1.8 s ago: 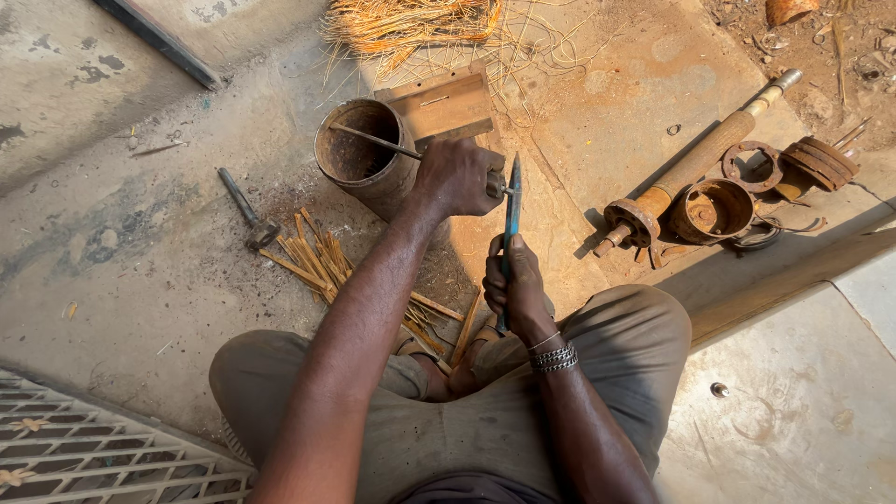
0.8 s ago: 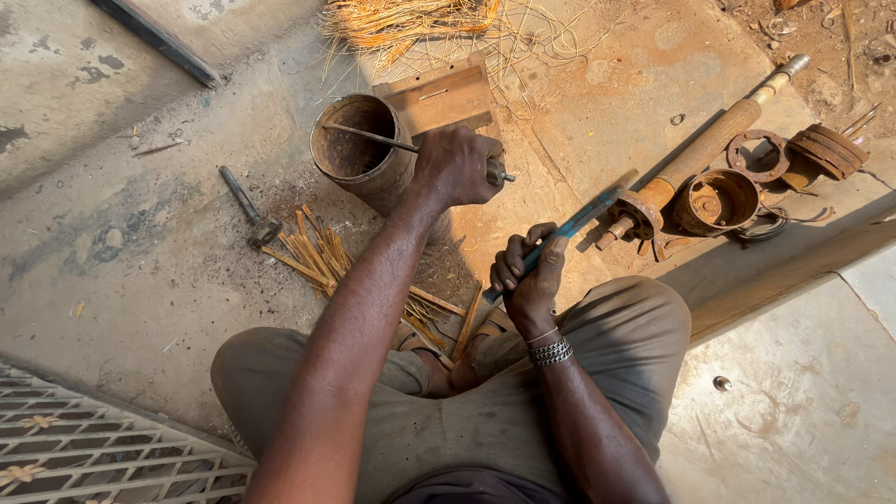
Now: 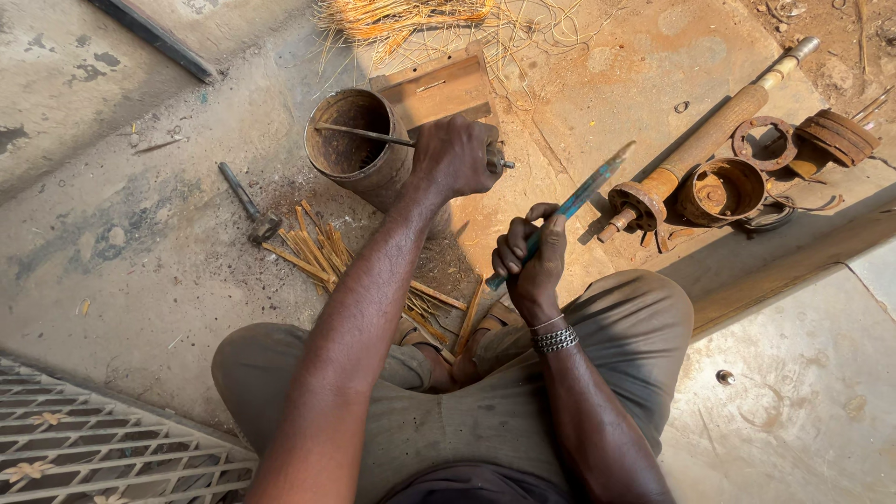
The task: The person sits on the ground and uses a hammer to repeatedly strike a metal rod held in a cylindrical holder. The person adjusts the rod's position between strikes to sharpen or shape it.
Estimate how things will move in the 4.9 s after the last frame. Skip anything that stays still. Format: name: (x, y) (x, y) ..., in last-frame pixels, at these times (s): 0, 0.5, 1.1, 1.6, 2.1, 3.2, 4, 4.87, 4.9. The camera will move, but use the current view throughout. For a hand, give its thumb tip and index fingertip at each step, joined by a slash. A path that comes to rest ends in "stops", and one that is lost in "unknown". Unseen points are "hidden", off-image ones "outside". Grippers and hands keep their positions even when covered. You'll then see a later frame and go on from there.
blue steel chisel: (560, 217) (547, 210) (530, 213) (509, 232) (550, 249) (551, 264) (530, 237) (548, 233) (559, 243)
left hand: (491, 162)/(481, 157) (489, 157)/(477, 154) (488, 164)/(480, 159) (490, 184)/(483, 183) (484, 186)/(481, 187) (484, 203)/(469, 200) (482, 187)/(478, 185) stops
right hand: (570, 214)/(535, 217) (549, 212)/(518, 221) (535, 212)/(507, 231) (517, 229)/(492, 245) (543, 263)/(517, 261) (531, 284)/(512, 280) (524, 248)/(503, 262) (550, 243)/(518, 257) (566, 247)/(529, 255)

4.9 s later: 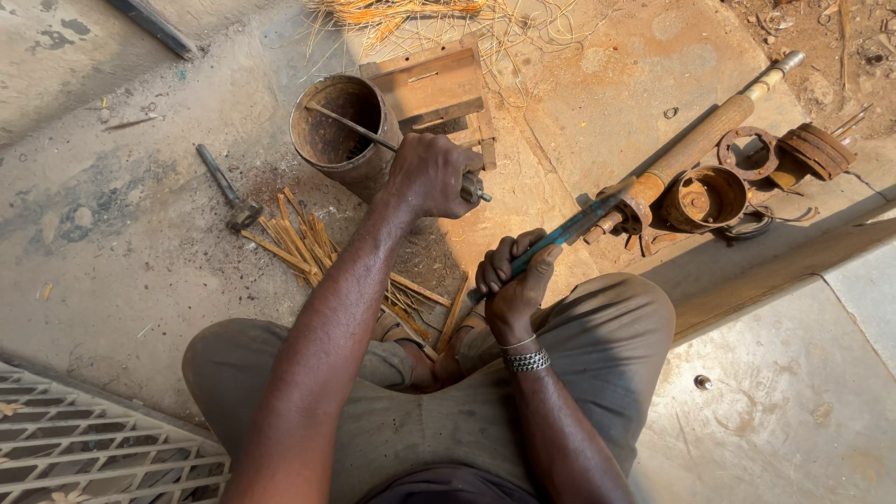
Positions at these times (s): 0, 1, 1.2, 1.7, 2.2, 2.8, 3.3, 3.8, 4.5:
long wooden-handled screwdriver: (395, 150) (389, 150) (390, 151) (394, 149) (396, 143) (400, 142) (449, 180) (560, 230) (559, 243)
blue steel chisel: (547, 244) (485, 238) (548, 248) (536, 228) (526, 214) (543, 210) (536, 208) (588, 216) (583, 227)
rusty cylindrical motor casing: (356, 144) (356, 144) (356, 144) (356, 144) (356, 144) (356, 144) (356, 144) (356, 144) (385, 134)
left hand: (465, 184)/(468, 176) (466, 178)/(471, 160) (469, 177)/(465, 168) (475, 171)/(464, 165) (477, 161)/(468, 159) (479, 162)/(472, 155) (531, 215)/(513, 221) (476, 224)/(504, 179) (423, 104)/(420, 92)
right hand: (555, 248)/(517, 255) (482, 239)/(469, 266) (551, 255)/(517, 256) (538, 232)/(509, 245) (526, 218)/(505, 241) (542, 211)/(517, 229) (518, 209)/(508, 224) (562, 215)/(556, 192) (564, 218)/(559, 210)

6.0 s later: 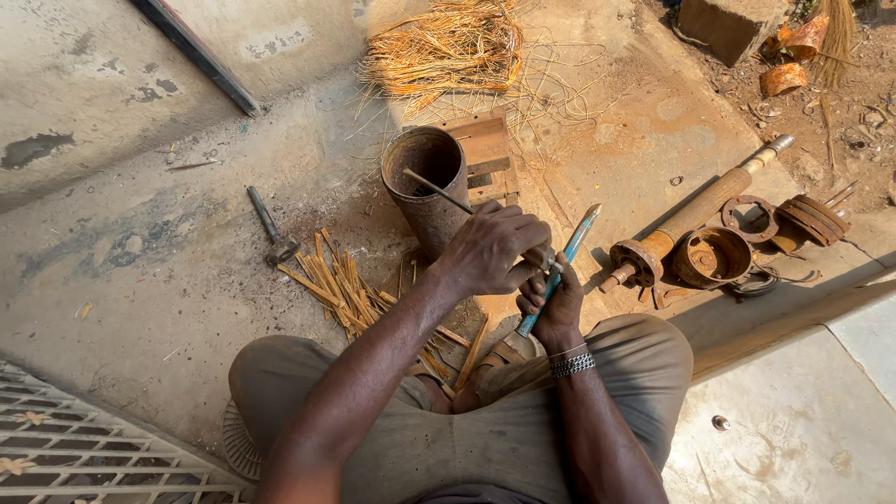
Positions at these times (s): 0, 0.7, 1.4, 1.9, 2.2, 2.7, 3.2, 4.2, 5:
long wooden-handled screwdriver: (476, 214) (473, 192) (476, 187) (476, 187) (475, 185) (471, 187) (471, 205) (460, 192) (464, 191)
blue steel chisel: (559, 269) (608, 263) (609, 260) (592, 256) (586, 249) (563, 265) (585, 273) (539, 274) (566, 279)
left hand: (534, 265)/(533, 249) (544, 206)/(534, 209) (547, 204)/(537, 197) (545, 198)/(538, 190) (546, 192)/(538, 187) (549, 197)/(532, 203) (540, 235)/(524, 239) (527, 229)/(518, 219) (535, 217)/(523, 213)
right hand: (562, 252)/(543, 263) (611, 268)/(587, 262) (623, 262)/(593, 257) (594, 254)/(572, 257) (590, 254)/(564, 257) (561, 260)/(548, 272) (589, 272)/(560, 280) (542, 270)/(523, 289) (585, 274)/(555, 284)

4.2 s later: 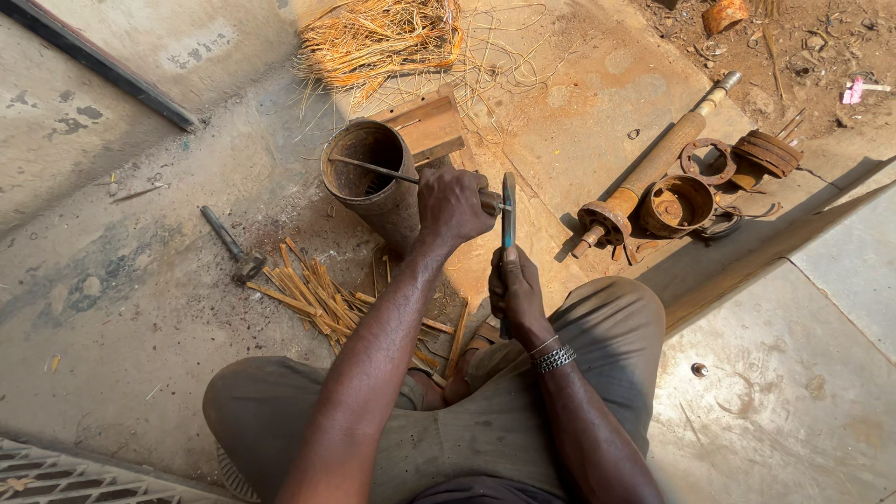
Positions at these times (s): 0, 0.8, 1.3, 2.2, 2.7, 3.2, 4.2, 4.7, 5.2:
long wooden-handled screwdriver: (417, 181) (421, 179) (421, 180) (425, 175) (423, 174) (422, 175) (423, 181) (427, 181) (438, 181)
blue steel chisel: (508, 252) (534, 253) (563, 243) (559, 231) (572, 221) (536, 231) (567, 246) (530, 259) (541, 258)
left hand: (491, 208)/(480, 199) (497, 195)/(484, 192) (493, 193)/(482, 195) (499, 183)/(483, 176) (501, 174)/(486, 178) (496, 180)/(485, 178) (496, 204)/(486, 195) (503, 198)/(490, 198) (509, 208)/(499, 207)
right hand: (510, 248)/(494, 269) (552, 246)/(525, 260) (577, 242)/(544, 250) (577, 225)/(539, 237) (582, 223)/(558, 209) (535, 227)/(520, 223) (574, 243)/(550, 243) (529, 257)/(516, 258) (539, 254)/(527, 258)

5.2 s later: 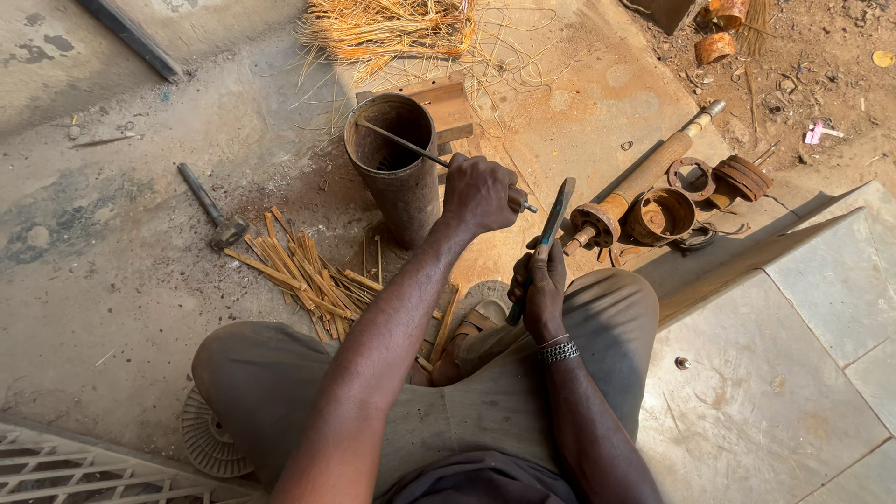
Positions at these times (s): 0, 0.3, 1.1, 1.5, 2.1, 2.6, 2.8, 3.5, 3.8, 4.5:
long wooden-handled screwdriver: (447, 164) (443, 162) (436, 161) (438, 157) (435, 155) (435, 156) (435, 158) (442, 161) (442, 160) (465, 151)
blue steel chisel: (542, 249) (539, 250) (577, 237) (563, 248) (552, 235) (577, 227) (538, 226) (568, 240) (570, 237) (567, 244)
left hand: (513, 198)/(503, 196) (512, 197)/(502, 194) (502, 195)/(497, 189) (512, 182)/(497, 179) (508, 181)/(498, 176) (505, 182)/(497, 175) (512, 177)/(499, 178) (512, 184)/(504, 181) (512, 188)/(497, 185) (529, 184)/(525, 177)
right hand: (542, 244)/(528, 248) (541, 245)/(525, 248) (586, 237)/(557, 241) (582, 242)/(552, 243) (566, 227)/(537, 235) (594, 220)/(562, 223) (538, 225)/(523, 243) (577, 232)/(551, 240) (584, 231)/(557, 237) (568, 234)/(552, 245)

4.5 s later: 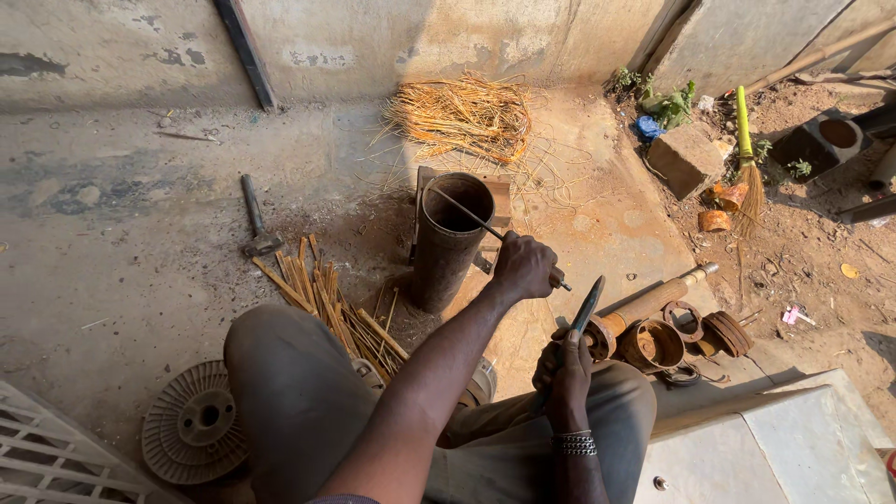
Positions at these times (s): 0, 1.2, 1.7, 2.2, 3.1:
long wooden-handled screwdriver: (500, 237) (490, 241) (490, 241) (489, 245) (467, 252)
blue steel chisel: (571, 340) (576, 350) (552, 343) (537, 349) (518, 374)
left hand: (547, 280)/(545, 273) (540, 283)/(535, 278) (540, 277)/(534, 277) (527, 285)/(519, 289) (487, 301)/(477, 302)
right hand: (575, 331)/(557, 338) (588, 349)/(565, 344) (560, 340)/(535, 340) (539, 342)/(519, 348) (506, 363)/(507, 365)

